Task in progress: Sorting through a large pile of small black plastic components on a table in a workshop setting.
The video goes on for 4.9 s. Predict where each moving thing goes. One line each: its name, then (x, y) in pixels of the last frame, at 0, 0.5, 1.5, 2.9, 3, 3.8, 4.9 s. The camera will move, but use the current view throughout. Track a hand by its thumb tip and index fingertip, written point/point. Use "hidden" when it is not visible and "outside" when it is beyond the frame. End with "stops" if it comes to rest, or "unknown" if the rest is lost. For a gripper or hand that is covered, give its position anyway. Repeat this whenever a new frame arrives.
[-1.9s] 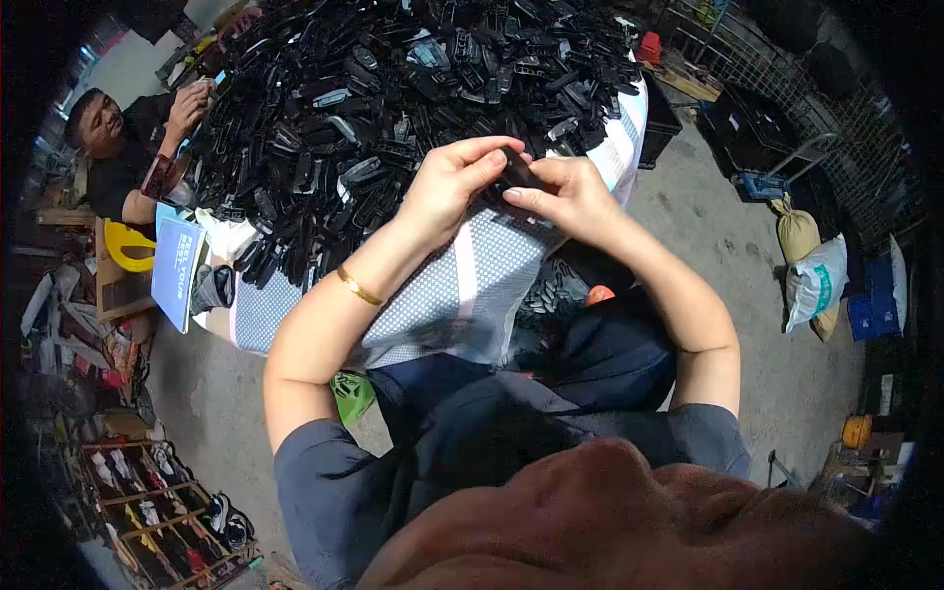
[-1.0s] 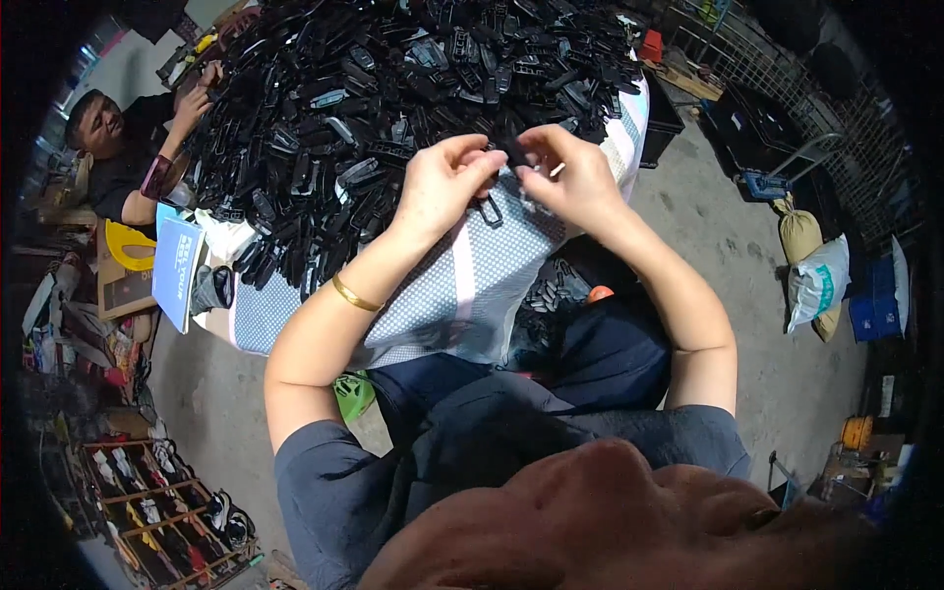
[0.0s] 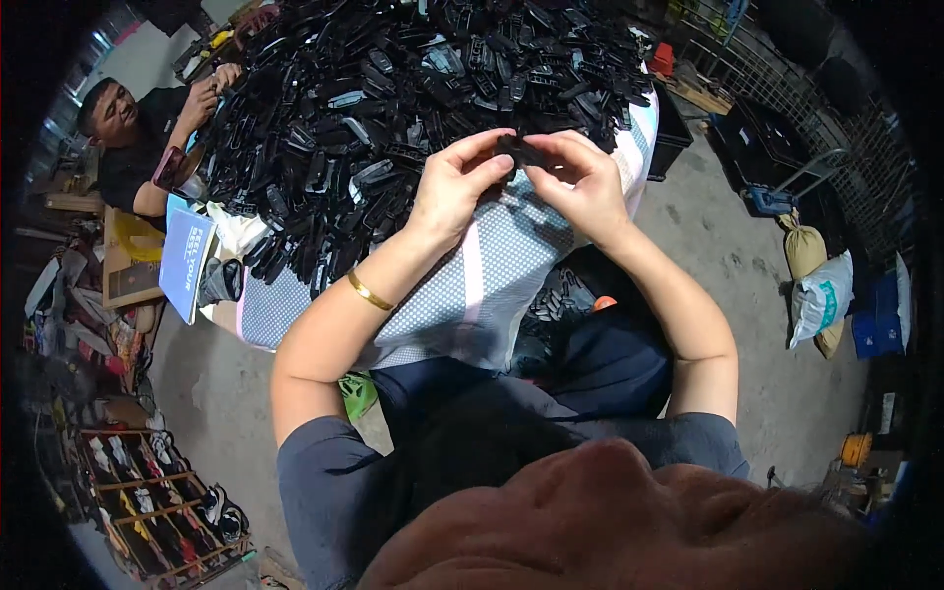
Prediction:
black plastic shell: hidden hidden hidden (529, 183) (528, 177) (517, 165) hidden
black plastic frame: hidden hidden hidden (549, 151) (554, 146) (529, 171) hidden
left hand: (507, 159)/(510, 135) (505, 153)/(509, 134) (506, 193)/(504, 166) (526, 201)/(526, 179) (525, 195)/(525, 174) (504, 169)/(511, 143) (495, 209)/(482, 194)
right hand: (530, 173)/(526, 142) (518, 179)/(523, 146) (534, 124)/(531, 108) (557, 159)/(531, 122) (560, 156)/(539, 123) (531, 159)/(527, 160) (535, 188)/(538, 172)

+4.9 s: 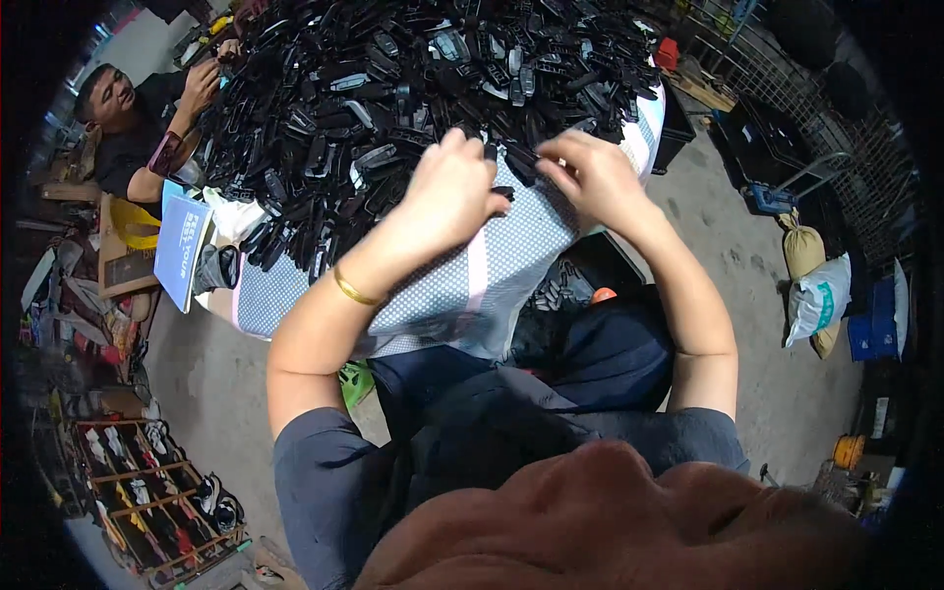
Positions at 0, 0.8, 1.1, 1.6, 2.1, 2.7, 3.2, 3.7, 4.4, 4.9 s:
black plastic shell: (501, 193) (520, 151) (519, 156) (525, 156) (559, 217) hidden hidden hidden hidden hidden
black plastic shell: hidden hidden hidden hidden (522, 177) (514, 173) (525, 191) (515, 150) (524, 160) (538, 162)
black plastic frame: hidden hidden hidden hidden hidden hidden (515, 46) (530, 151) hidden hidden
left hand: (498, 200)/(484, 184) (511, 155)/(510, 130) (508, 155)/(509, 126) (503, 143)/(520, 124) (521, 171)/(533, 150) (531, 225)/(531, 206) (538, 214)/(539, 187) (515, 167)/(509, 132) (511, 150)/(529, 136) (524, 163)/(537, 133)
right hand: (539, 179)/(541, 164) (538, 150)/(527, 127) (531, 149)/(519, 142) (508, 183)/(514, 183) (565, 245)/(573, 229) (505, 48)/(510, 41) (510, 48)/(513, 28) (527, 170)/(525, 142) (511, 186)/(516, 175) (529, 194)/(536, 183)

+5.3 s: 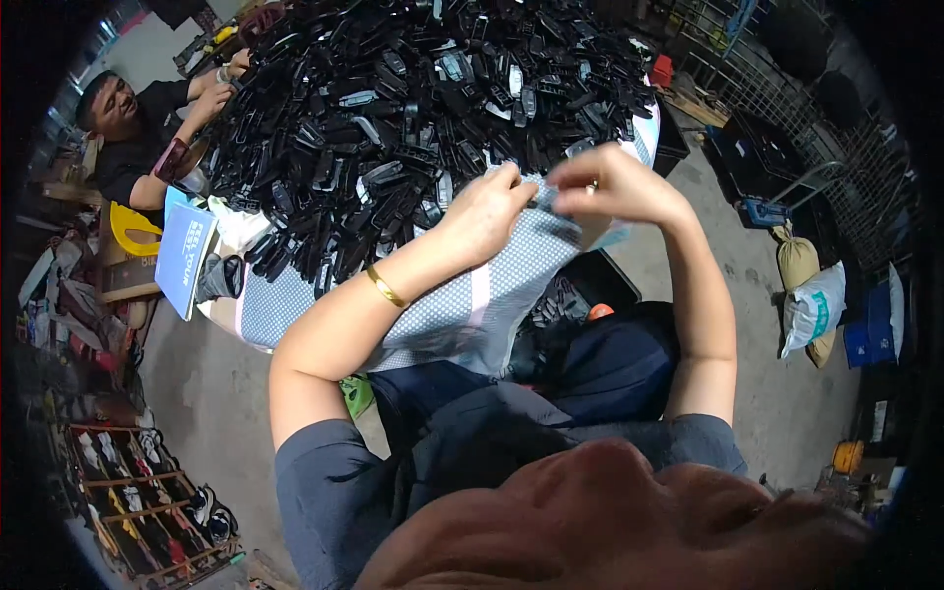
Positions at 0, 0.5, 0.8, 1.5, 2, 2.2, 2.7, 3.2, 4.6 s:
black plastic shell: hidden hidden (534, 209) (524, 163) (528, 166) (529, 176) (559, 277) hidden hidden
black plastic frame: hidden hidden (504, 70) (539, 166) hidden hidden hidden hidden hidden
left hand: (517, 211)/(528, 190) (537, 253)/(539, 244) (535, 228)/(537, 205) (515, 174)/(519, 150) (515, 165)/(526, 146) (517, 171)/(532, 156) (491, 205)/(472, 186) (517, 228)/(519, 215) (528, 198)/(527, 178)
right hand: (559, 208)/(552, 185) (473, 39)/(494, 26) (501, 79)/(507, 62) (540, 185)/(540, 160) (526, 185)/(538, 166) (518, 198)/(528, 191) (566, 292)/(571, 268) (480, 61)/(482, 46) (526, 152)/(513, 136)

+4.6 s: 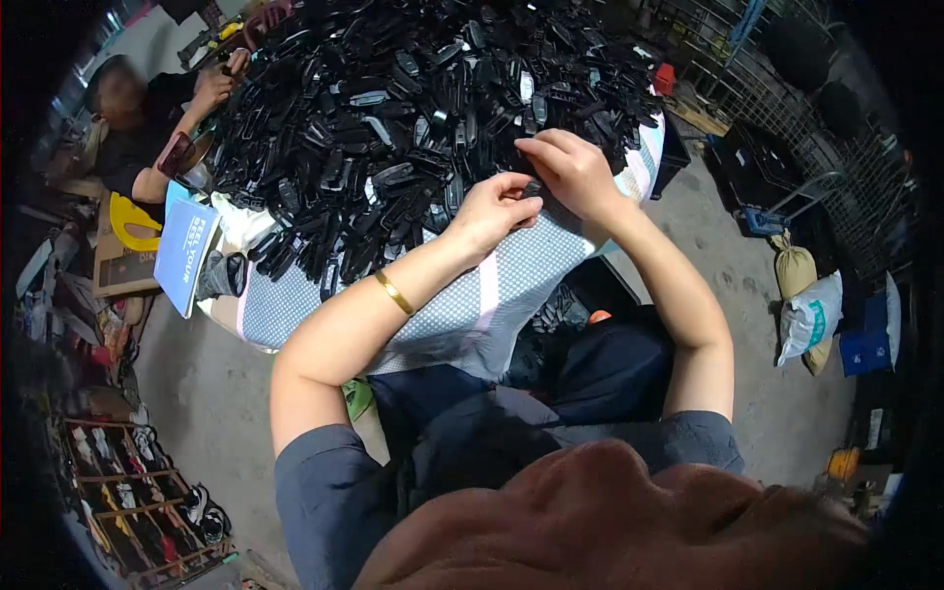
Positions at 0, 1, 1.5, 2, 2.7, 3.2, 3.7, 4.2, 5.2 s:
black plastic shell: (531, 190) (540, 189) (537, 180) (547, 193) (560, 230) hidden hidden hidden hidden
black plastic shell: hidden hidden hidden hidden hidden hidden (542, 213) (524, 170) (525, 164)
black plastic frame: hidden hidden hidden hidden hidden hidden (545, 135) (544, 161) hidden
left hand: (536, 203)/(535, 182) (533, 199)/(531, 177) (535, 193)/(535, 168) (531, 187)/(543, 171) (527, 218)/(537, 196) (536, 264)/(534, 252) (544, 235)/(549, 216) (529, 185)/(528, 158) (524, 178)/(517, 148)
right hand: (535, 157)/(523, 141) (564, 190)/(549, 174) (546, 190)/(548, 175) (536, 213)/(538, 197) (570, 249)/(556, 236) (530, 161)/(521, 137) (544, 146)/(548, 132) (541, 173)/(539, 140) (535, 186)/(532, 153)

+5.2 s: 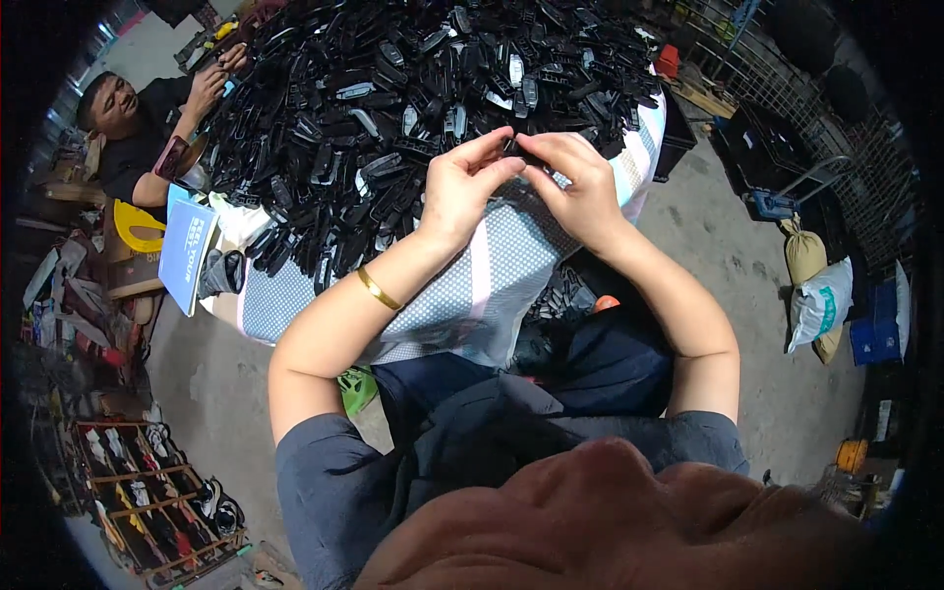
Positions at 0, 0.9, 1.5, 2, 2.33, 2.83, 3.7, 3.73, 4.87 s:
black plastic shell: hidden hidden hidden hidden (504, 164) (504, 161) (526, 168) (528, 179) hidden
left hand: (514, 164)/(507, 134) (507, 153)/(525, 137) (464, 185)/(458, 177) (482, 185)/(506, 142) (491, 165)/(504, 145) (488, 159)/(501, 137) (512, 153)/(527, 141) (513, 155)/(527, 140) (511, 161)/(512, 126)
right hand: (526, 171)/(521, 138) (513, 182)/(524, 174) (502, 170)/(481, 152) (539, 157)/(531, 123) (538, 189)/(522, 140) (517, 176)/(520, 152) (527, 199)/(541, 190) (538, 213)/(555, 204) (533, 165)/(533, 140)

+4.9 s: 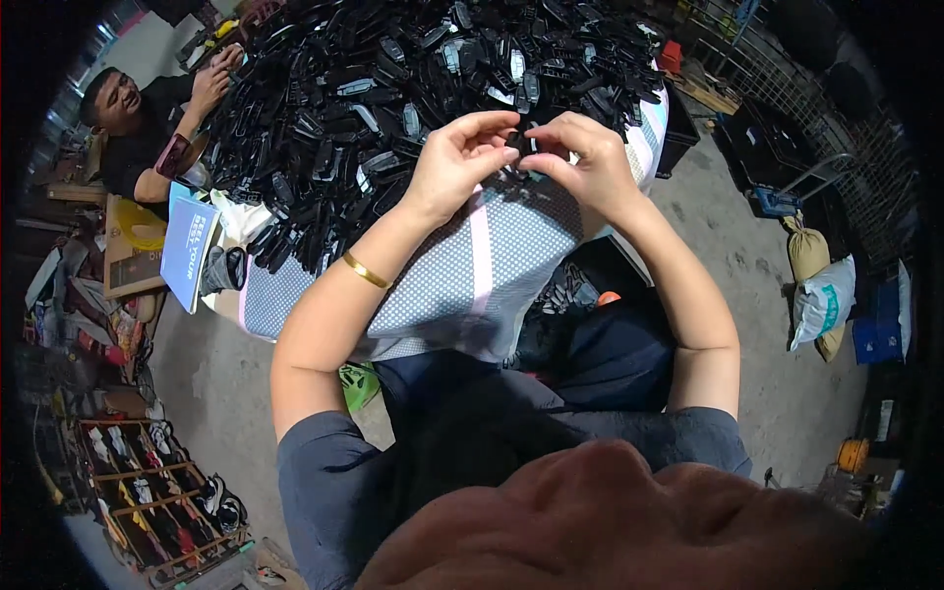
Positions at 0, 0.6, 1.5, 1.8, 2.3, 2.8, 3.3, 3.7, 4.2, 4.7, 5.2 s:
black plastic shell: (518, 145) (515, 142) (521, 154) (557, 238) hidden hidden hidden hidden hidden hidden hidden
black plastic shell: hidden hidden hidden hidden hidden (546, 155) (496, 146) (488, 155) (517, 149) (523, 155) (568, 241)
black plastic frame: hidden hidden hidden hidden hidden hidden (518, 187) (531, 164) (529, 165) hidden hidden
left hand: (512, 157)/(513, 121) (508, 154)/(505, 118) (505, 145)/(523, 130) (517, 168)/(524, 143) (522, 203)/(547, 174) (541, 175)/(545, 138) (498, 135)/(494, 116) (481, 131)/(504, 127) (508, 149)/(511, 122) (507, 143)/(522, 129) (525, 182)/(547, 157)
right hand: (534, 161)/(535, 136) (525, 160)/(517, 125) (516, 179)/(525, 165) (573, 254)/(575, 234) (602, 177)/(617, 165) (550, 173)/(555, 149) (532, 195)/(530, 178) (541, 151)/(540, 139) (536, 153)/(530, 149) (515, 183)/(522, 170) (586, 259)/(583, 236)

